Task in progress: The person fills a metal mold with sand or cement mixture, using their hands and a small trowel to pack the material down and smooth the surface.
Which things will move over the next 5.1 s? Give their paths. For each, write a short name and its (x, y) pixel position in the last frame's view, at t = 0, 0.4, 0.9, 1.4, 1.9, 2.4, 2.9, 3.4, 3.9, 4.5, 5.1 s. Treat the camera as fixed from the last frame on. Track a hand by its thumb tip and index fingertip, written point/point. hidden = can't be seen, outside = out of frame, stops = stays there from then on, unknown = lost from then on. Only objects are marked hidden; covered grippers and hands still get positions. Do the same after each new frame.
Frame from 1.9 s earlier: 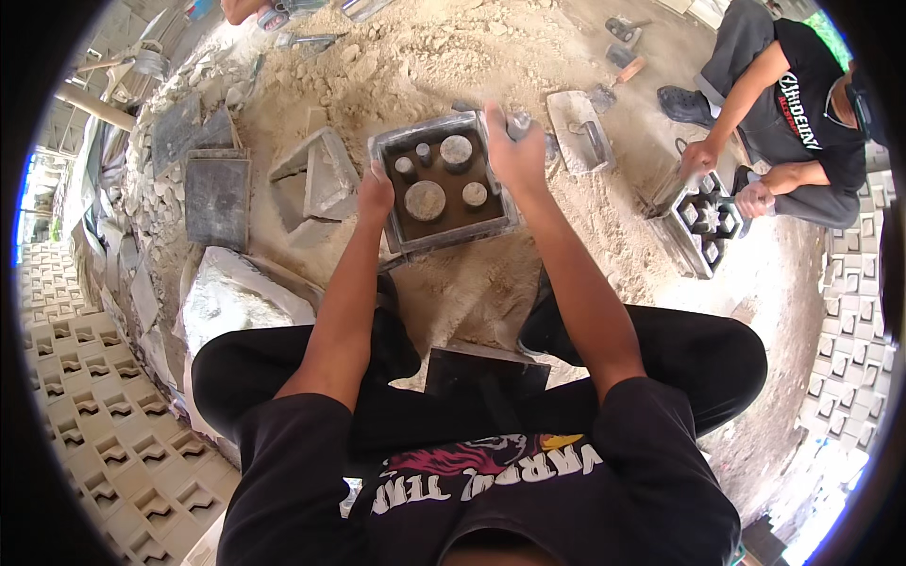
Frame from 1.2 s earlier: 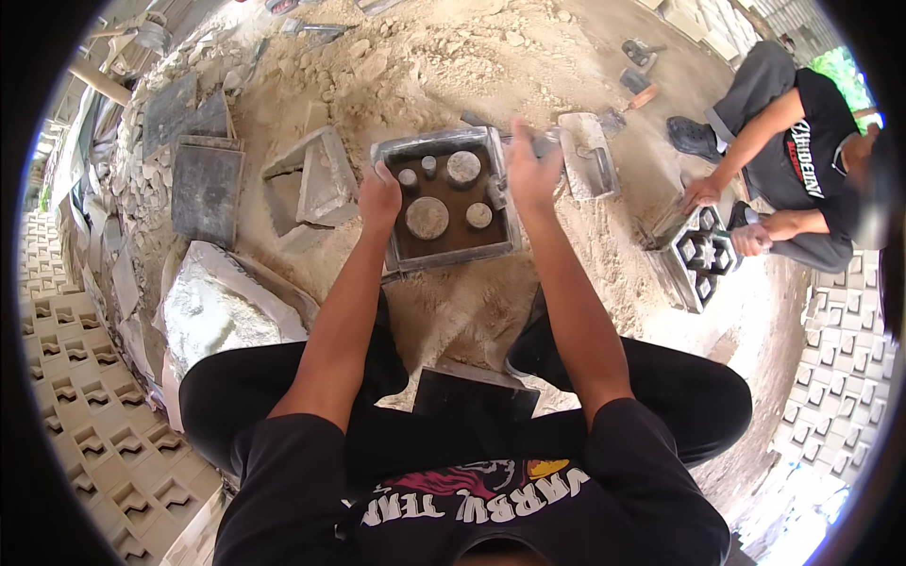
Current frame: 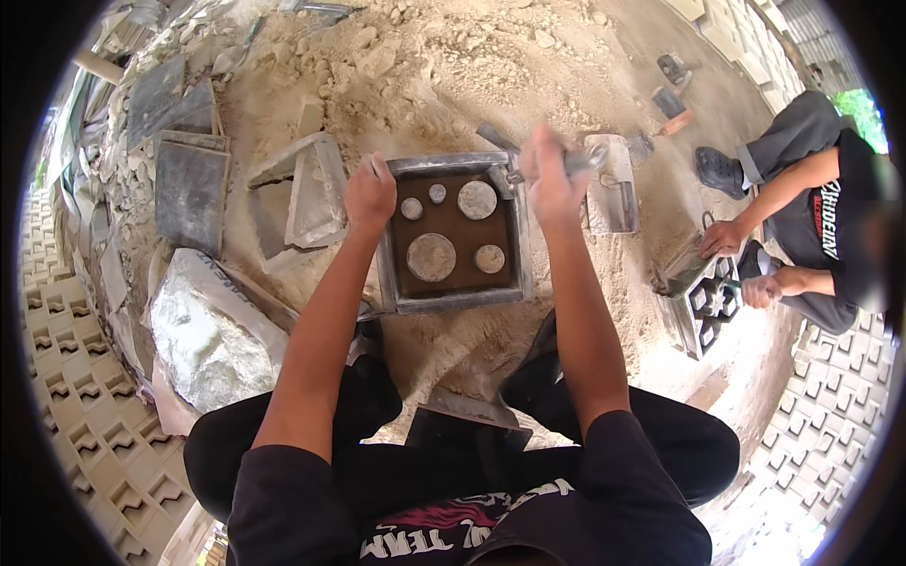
metal hammer with block head: (552, 167) (487, 134) (452, 134) (441, 139) (476, 170) (616, 199) (574, 239) (553, 259) stops
small trowel with gray handle: (505, 144) (505, 144) (505, 144) (505, 144) (505, 144) (505, 144) (505, 144) (505, 144) (505, 144) (505, 144) (541, 119)
left hand: (375, 156)/(374, 167) (377, 155)/(376, 169) (378, 155)/(379, 169) (378, 154)/(378, 170) (378, 154)/(378, 167) (384, 156)/(370, 148) (405, 172)/(385, 148) (404, 163)/(388, 153) (409, 152)/(385, 159) stops
right hand: (522, 120)/(526, 157) (449, 126)/(469, 157) (416, 107)/(428, 146) (419, 115)/(433, 150) (465, 132)/(460, 173) (612, 105)/(606, 149) (523, 193)/(537, 193) (560, 198)/(565, 200) (598, 173)/(629, 162) (533, 120)/(515, 147) (531, 98)/(539, 128)

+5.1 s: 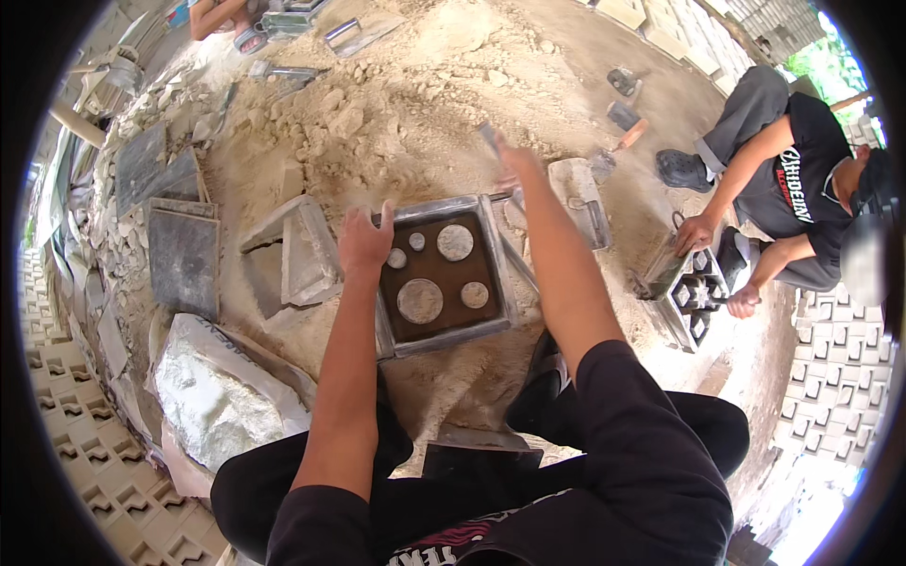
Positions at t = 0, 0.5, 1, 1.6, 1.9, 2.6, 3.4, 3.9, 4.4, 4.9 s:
small trowel with gray handle: (505, 160) (472, 139) (501, 167) (471, 139) (507, 172) (534, 285) (541, 355) (534, 356) (563, 350) (548, 213)
left hand: (391, 206)/(372, 215) (391, 205)/(373, 213) (388, 210)/(375, 222) (388, 210)/(374, 220) (385, 202)/(370, 207) (486, 201)/(477, 182) (522, 281)/(511, 254) (478, 264)/(472, 253) (441, 273)/(433, 245) (398, 218)/(374, 197)
right hand: (498, 137)/(509, 165) (476, 133)/(484, 125) (526, 191)/(534, 175) (489, 148)/(496, 134) (526, 173)/(533, 152) (537, 289)/(542, 260) (535, 356)/(547, 324) (545, 314)/(564, 300) (561, 296)/(573, 278) (549, 211)/(566, 236)

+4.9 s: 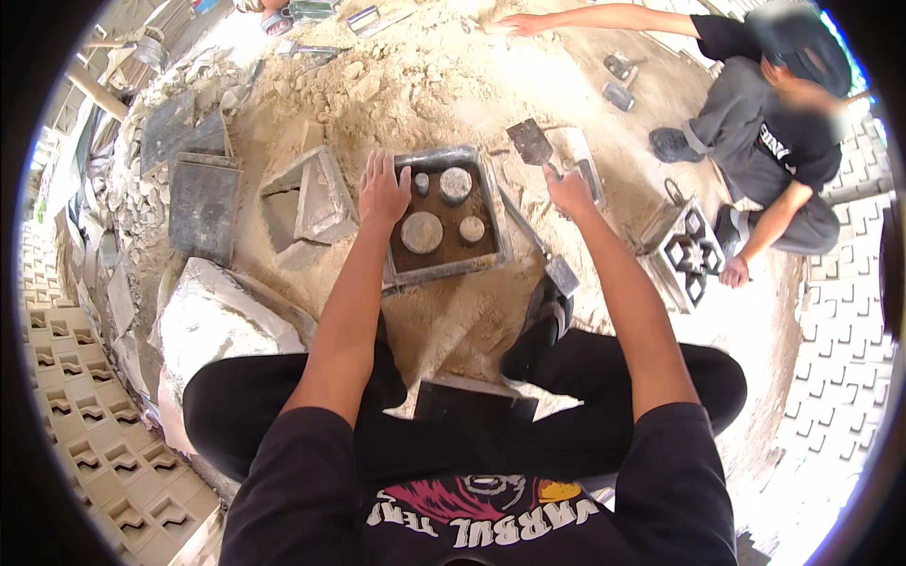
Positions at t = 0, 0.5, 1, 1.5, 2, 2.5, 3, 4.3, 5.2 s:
small trowel with gray handle: (537, 151) (475, 105) (493, 98) (443, 177) (403, 203) (424, 255) (491, 258) (482, 112) (458, 131)
left hand: (408, 168)/(388, 152) (417, 178)/(396, 161) (412, 172)/(394, 161) (377, 161)/(390, 155) (382, 167)/(389, 155) (408, 228)/(403, 214) (404, 220)/(398, 213) (406, 166)/(392, 154) (383, 153)/(382, 153)
right hand: (544, 167)/(562, 193) (486, 112)/(500, 121) (508, 113)/(521, 126) (468, 209)/(478, 230) (404, 239)/(424, 239) (427, 297)/(451, 286) (536, 291)/(548, 271) (494, 117)/(515, 129) (484, 150)/(509, 138)

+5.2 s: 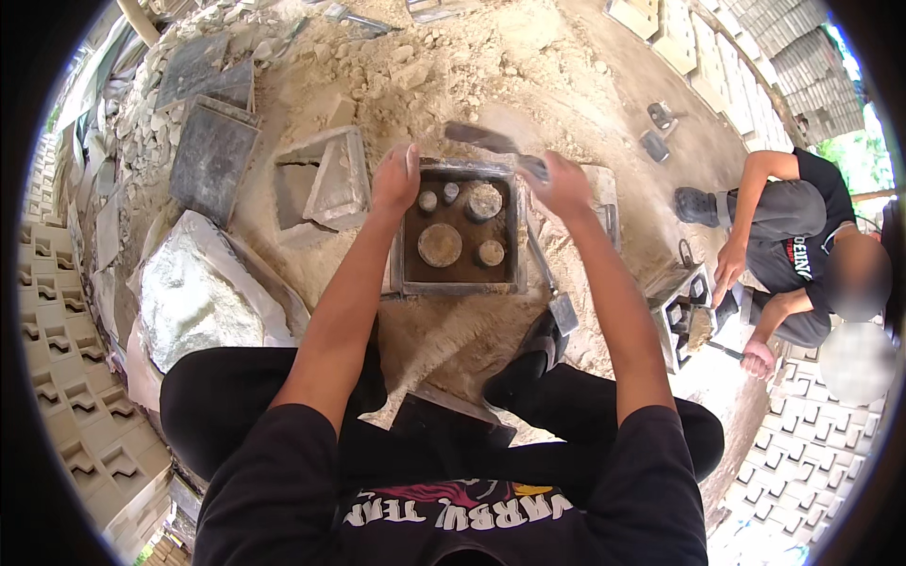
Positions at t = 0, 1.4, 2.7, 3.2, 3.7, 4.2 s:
small trowel with gray handle: (495, 144) (470, 165) (471, 135) (491, 147) (507, 138) (503, 136)
left hand: (414, 149)/(410, 147) (384, 151)/(398, 166) (425, 167)/(408, 148) (412, 155)/(398, 140) (417, 180)/(401, 157) (416, 182)/(399, 159)
right hand: (519, 172)/(544, 164) (504, 183)/(525, 175) (481, 140)/(498, 142) (518, 162)/(531, 167) (533, 159)/(549, 177) (521, 145)/(535, 154)

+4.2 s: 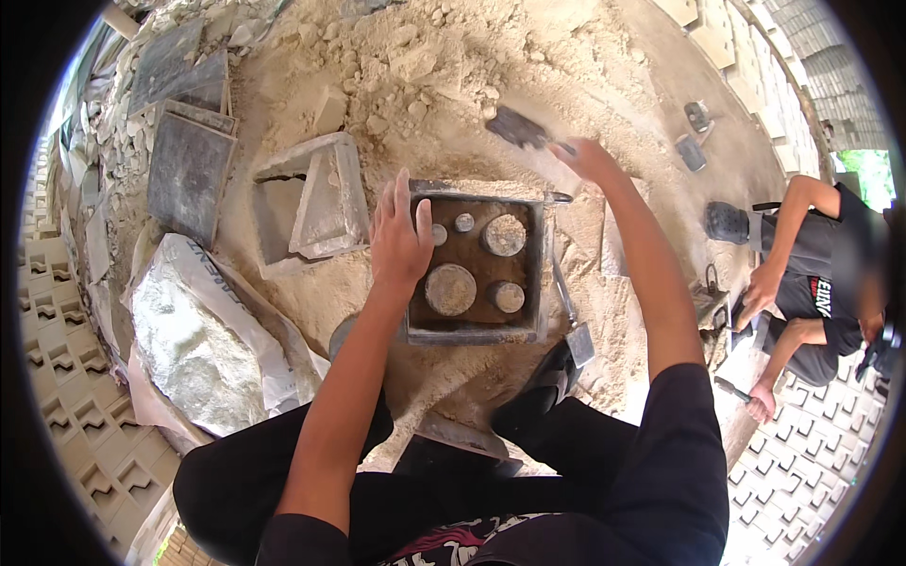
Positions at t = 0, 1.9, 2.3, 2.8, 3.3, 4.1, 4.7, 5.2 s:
metal hammer with block head: (568, 306) (568, 306) (568, 306) (568, 306) (568, 306) (568, 306) (572, 302) (584, 284)
small trowel with gray handle: (525, 133) (527, 340) (506, 355) (571, 225) (508, 284) (599, 253) (582, 262) (582, 262)
left hand: (422, 202)/(400, 172) (409, 218)/(394, 193) (394, 225)/(386, 206) (408, 229)/(389, 213) (406, 229)/(394, 215) (511, 281)/(501, 238) (518, 246)/(516, 200) (526, 242)/(510, 195)
right hand: (546, 147)/(561, 155) (533, 323)/(557, 307) (529, 337)/(549, 322) (580, 236)/(593, 215) (543, 270)/(550, 243) (577, 255)/(594, 239) (548, 285)/(562, 268) (568, 281)/(605, 258)

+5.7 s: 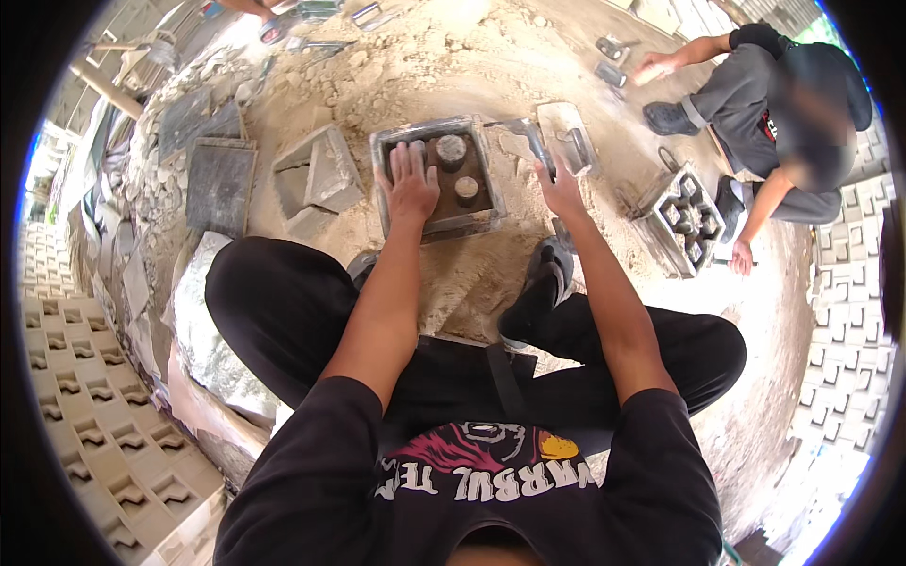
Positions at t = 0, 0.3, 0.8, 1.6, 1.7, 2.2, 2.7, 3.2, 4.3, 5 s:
metal hammer with block head: (548, 170) (523, 190) (541, 70) (414, 8) (404, 20) (400, 29) (377, 6) (377, 29) (411, 38) (438, 47)
left hand: (435, 169)/(414, 144) (474, 191)/(455, 159) (507, 177)/(502, 152) (380, 147)/(368, 162) (378, 147)/(369, 168) (377, 146)/(374, 175) (373, 148)/(378, 175) (370, 151)/(378, 172) stops
right hand: (534, 165)/(552, 149) (534, 156)/(546, 150) (554, 130)/(554, 137) (501, 87)/(501, 111) (507, 81)/(504, 113) (495, 83)/(498, 109) (469, 77)/(480, 97) (437, 81)/(447, 100) (473, 86)/(478, 113) (488, 68)/(488, 94)

